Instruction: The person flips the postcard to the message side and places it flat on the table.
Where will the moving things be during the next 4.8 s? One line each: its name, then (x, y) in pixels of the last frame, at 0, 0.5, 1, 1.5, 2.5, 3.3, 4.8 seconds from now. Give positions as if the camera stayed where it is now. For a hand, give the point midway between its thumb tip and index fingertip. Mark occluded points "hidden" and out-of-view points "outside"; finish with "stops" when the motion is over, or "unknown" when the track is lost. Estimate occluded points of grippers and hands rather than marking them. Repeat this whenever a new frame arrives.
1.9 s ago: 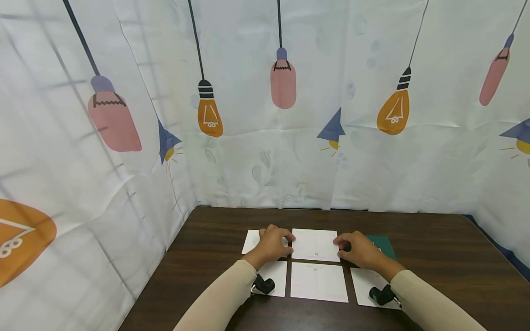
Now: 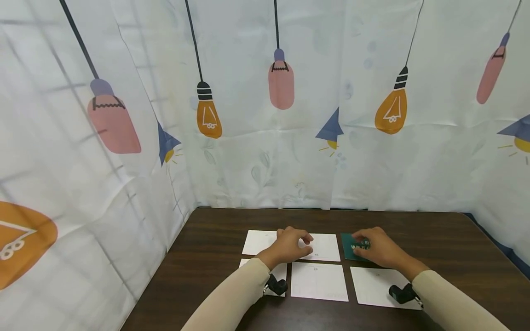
left hand: (306, 249) (313, 249) (321, 248) (329, 247) (338, 245) (338, 246) (337, 234)
right hand: (347, 247) (355, 248) (362, 249) (369, 249) (381, 247) (380, 249) (386, 239)

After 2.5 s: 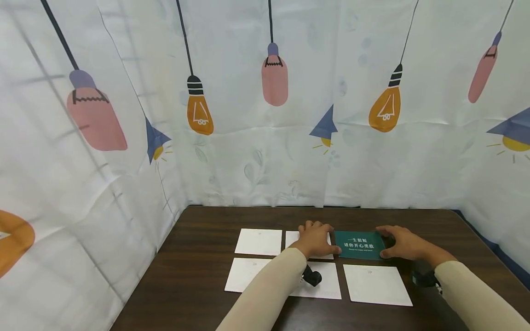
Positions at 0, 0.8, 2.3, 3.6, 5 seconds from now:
left hand: (331, 244) (331, 245) (331, 233) (331, 245) (336, 253)

